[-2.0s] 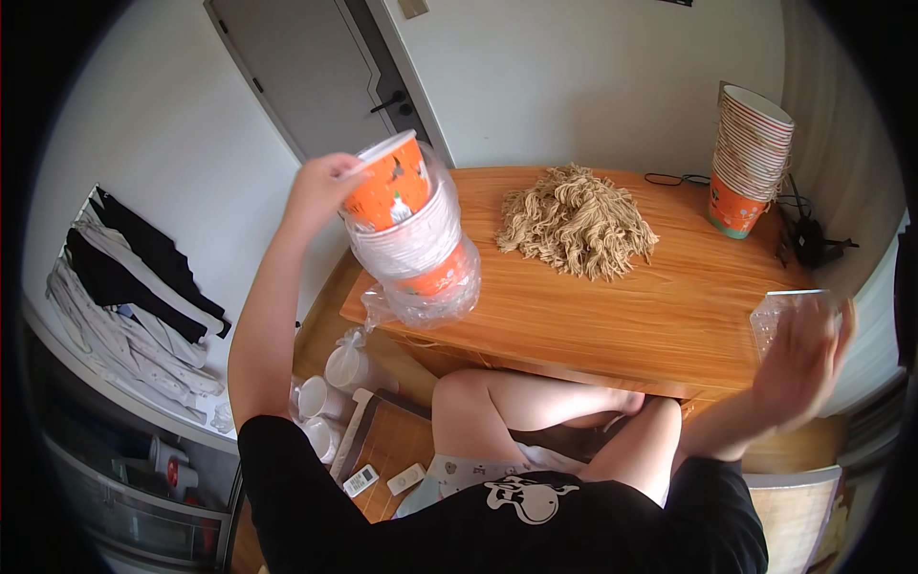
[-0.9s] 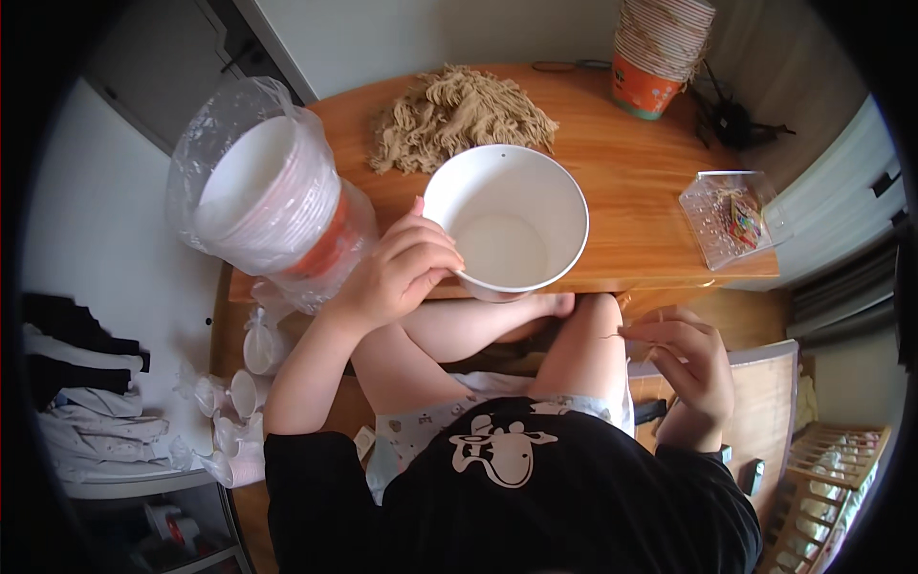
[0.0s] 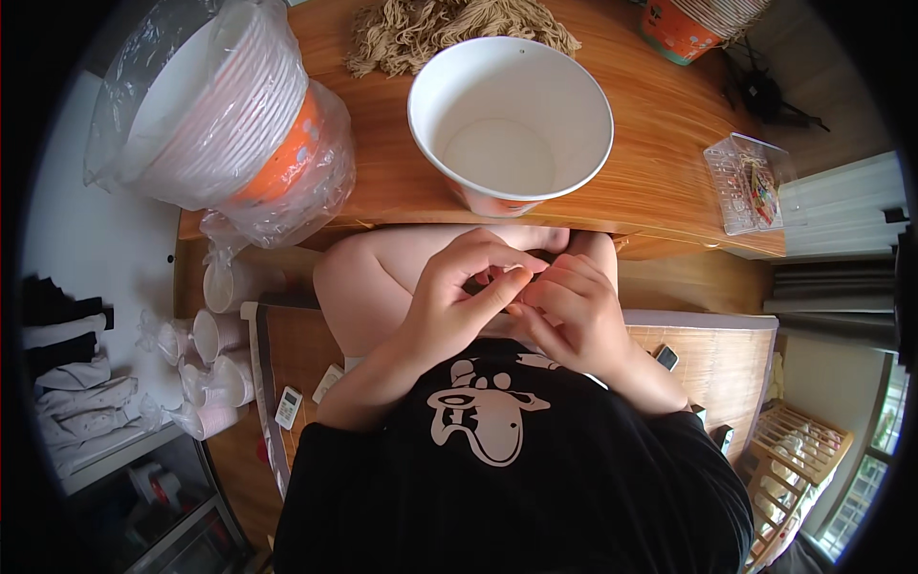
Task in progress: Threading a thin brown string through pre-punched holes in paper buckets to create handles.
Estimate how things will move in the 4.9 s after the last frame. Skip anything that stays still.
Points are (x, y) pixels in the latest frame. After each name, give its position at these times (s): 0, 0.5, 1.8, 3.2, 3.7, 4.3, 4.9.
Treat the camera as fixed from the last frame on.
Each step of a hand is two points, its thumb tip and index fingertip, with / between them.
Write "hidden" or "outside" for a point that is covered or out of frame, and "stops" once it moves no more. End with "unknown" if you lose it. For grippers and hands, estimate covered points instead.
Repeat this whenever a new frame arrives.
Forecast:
thin brown string: (563, 296) (521, 296) (529, 248) (496, 204) (480, 224) (474, 224) (485, 220)
left hand: (523, 272)/(530, 275) (526, 298)/(535, 302) (490, 210)/(475, 229) (484, 214)/(499, 210) (465, 232)/(474, 224) (450, 228)/(445, 222) (473, 217)/(473, 202)
right hand: (514, 311)/(529, 301) (537, 290)/(539, 270) (560, 261)/(577, 220) (510, 262)/(506, 239) (494, 269)/(524, 237) (477, 282)/(514, 259) (477, 281)/(497, 261)

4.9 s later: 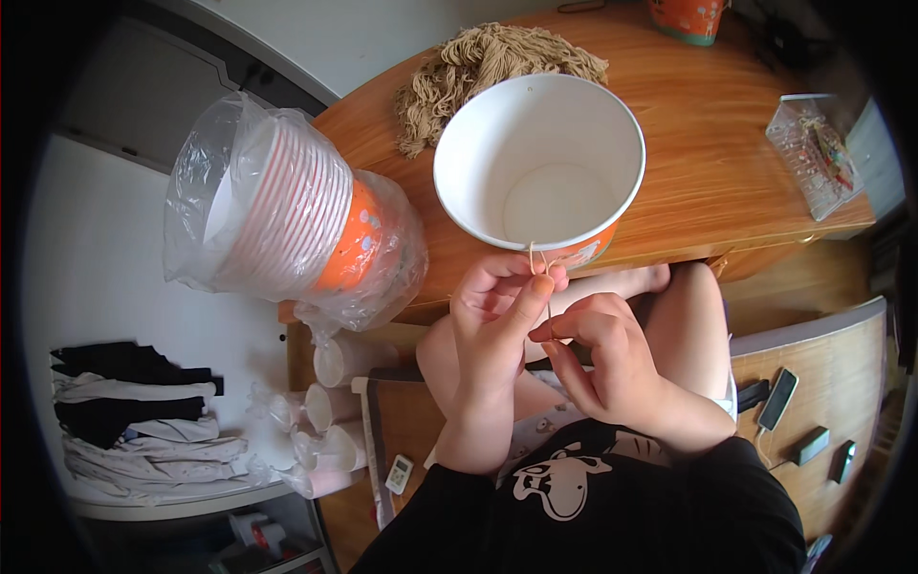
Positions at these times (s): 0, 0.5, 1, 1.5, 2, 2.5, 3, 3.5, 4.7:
thin brown string: (548, 280) (548, 268) (543, 258) (538, 248) (537, 255) (543, 254) (542, 257) (550, 253) (587, 279)
left hand: (534, 280)/(532, 264) (539, 276)/(542, 262) (536, 272)/(523, 260) (543, 272)/(534, 265) (542, 277)/(523, 266) (542, 275)/(527, 268) (542, 279)/(536, 264) (543, 269)/(533, 266) (579, 268)/(564, 240)
right hand: (554, 345)/(565, 322) (562, 282)/(600, 244) (535, 272)/(526, 254) (552, 273)/(529, 258) (564, 266)/(536, 253) (558, 265)/(575, 268) (563, 262)/(569, 255) (577, 262)/(571, 261) (604, 286)/(653, 261)

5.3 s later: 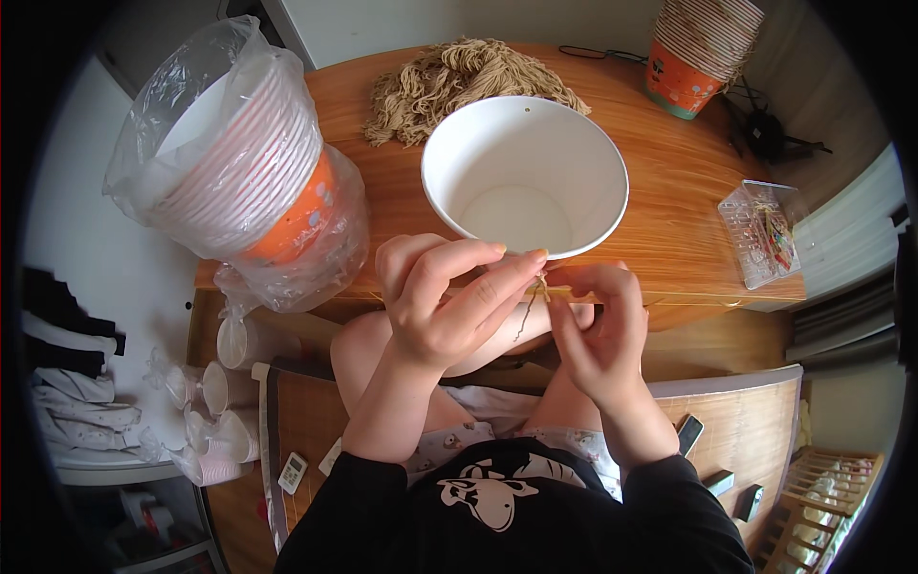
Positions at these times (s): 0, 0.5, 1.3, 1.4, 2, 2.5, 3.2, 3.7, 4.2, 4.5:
orange and white paper bucket: (524, 181) (524, 181) (524, 181) (524, 181) (490, 222) (511, 208) (491, 254) (589, 204) (541, 208) (541, 215)
thin brown string: (538, 293) (538, 303) (523, 295) (523, 296) (580, 248) (564, 214) (594, 226) (612, 207) (553, 214) (607, 254)
left hand: (533, 280)/(529, 259) (525, 286)/(534, 286) (521, 275)/(529, 277) (524, 281)/(526, 274) (423, 297)/(408, 289) (568, 356)/(497, 300) (330, 224)/(470, 192) (556, 406)/(555, 401) (550, 314)/(587, 311) (460, 337)/(489, 302)
right hand: (550, 300)/(572, 279) (548, 342)/(585, 304) (540, 308)/(563, 284) (534, 321)/(571, 285) (603, 233)/(625, 187) (578, 156)/(582, 145) (670, 258)/(655, 228) (605, 278)/(612, 264) (532, 296)/(539, 273) (605, 320)/(600, 278)

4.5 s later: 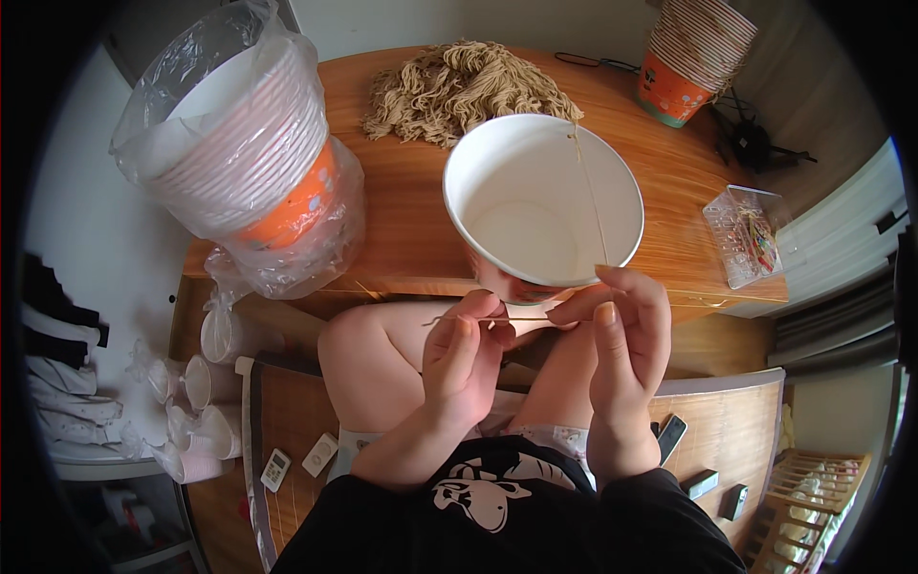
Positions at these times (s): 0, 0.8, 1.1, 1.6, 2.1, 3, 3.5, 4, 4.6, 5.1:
thin brown string: (601, 244) (594, 260) (596, 259) (597, 255) (598, 249) (582, 181) (517, 271) (610, 231) (618, 245) (598, 254)
left hand: (458, 322)/(487, 288) (565, 376)/(569, 359) (543, 363)/(557, 326) (534, 361)/(542, 362) (528, 356)/(527, 345) (504, 290)/(491, 294) (517, 291)/(505, 285) (509, 289)/(521, 289) (489, 303)/(494, 295) (499, 304)/(510, 291)
right hand: (600, 304)/(595, 266) (567, 371)/(584, 334) (564, 372)/(592, 350) (561, 353)/(581, 319) (546, 364)/(533, 341) (578, 260)/(566, 223) (541, 255)/(503, 227) (527, 328)/(538, 314) (544, 339)/(557, 319) (526, 354)/(526, 346)

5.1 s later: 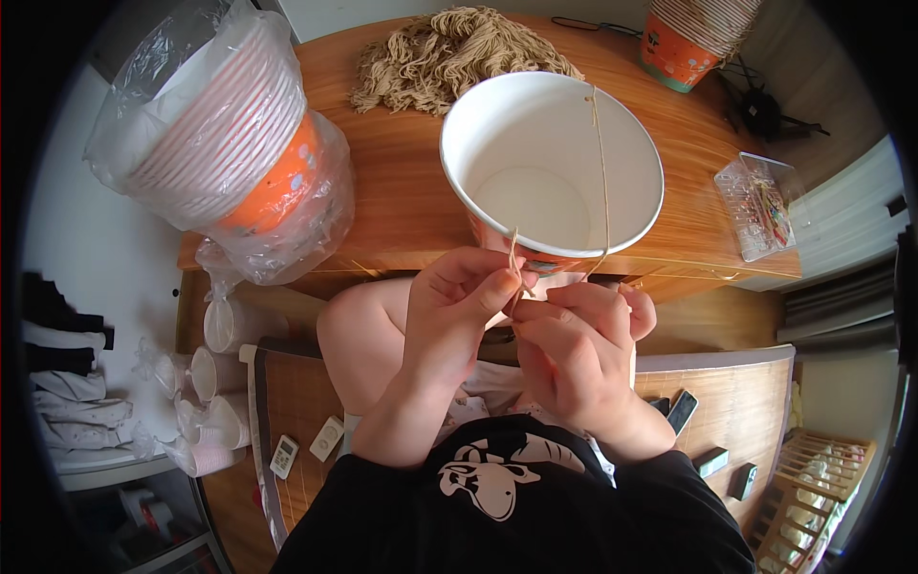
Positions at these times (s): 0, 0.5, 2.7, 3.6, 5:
thin brown string: (607, 222) (615, 209) (606, 159) (609, 167) (614, 182)
left hand: (497, 279)/(509, 264) (513, 286)/(495, 256) (507, 262)/(502, 251) (509, 260)/(496, 243) (509, 263)/(512, 251)
right hand: (529, 333)/(528, 325) (542, 305)/(547, 294) (531, 260)/(511, 220) (541, 257)/(544, 234) (545, 281)/(543, 264)

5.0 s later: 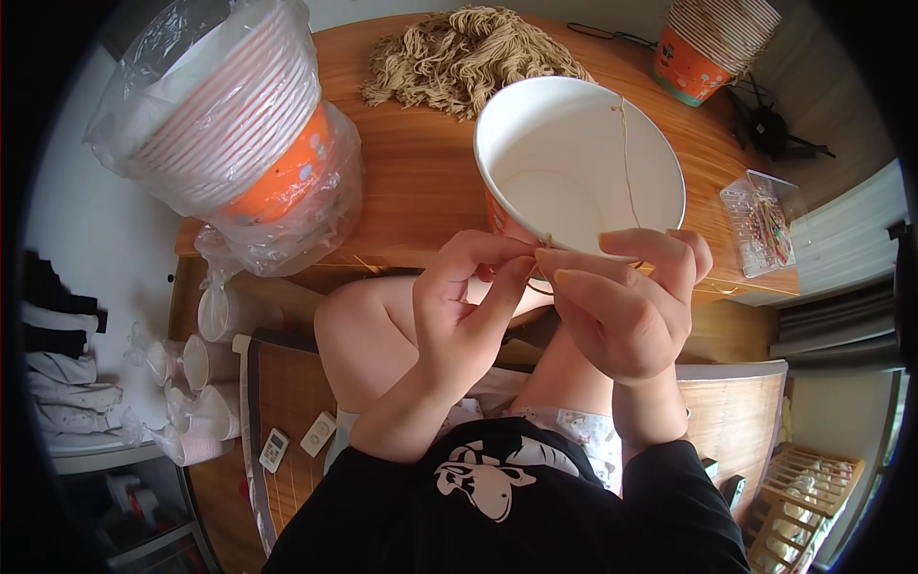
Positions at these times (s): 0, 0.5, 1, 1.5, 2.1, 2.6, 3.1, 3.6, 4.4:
thin brown string: (630, 194) (635, 212) (635, 214) (637, 213) (637, 220) (623, 218) (621, 175) (618, 175) (620, 196)
left hand: (519, 267)/(523, 255) (522, 268)/(525, 257) (526, 274)/(529, 255) (527, 269)/(526, 255) (535, 277)/(533, 257) (524, 262)/(524, 244) (512, 258)/(517, 248) (519, 266)/(517, 252) (511, 258)/(515, 246)
right hand: (557, 288)/(559, 271) (557, 289)/(565, 284) (551, 289)/(562, 288) (553, 295)/(558, 282) (558, 302)/(572, 290) (565, 301)/(572, 283) (547, 272)/(538, 251) (558, 278)/(546, 232) (556, 284)/(563, 262)

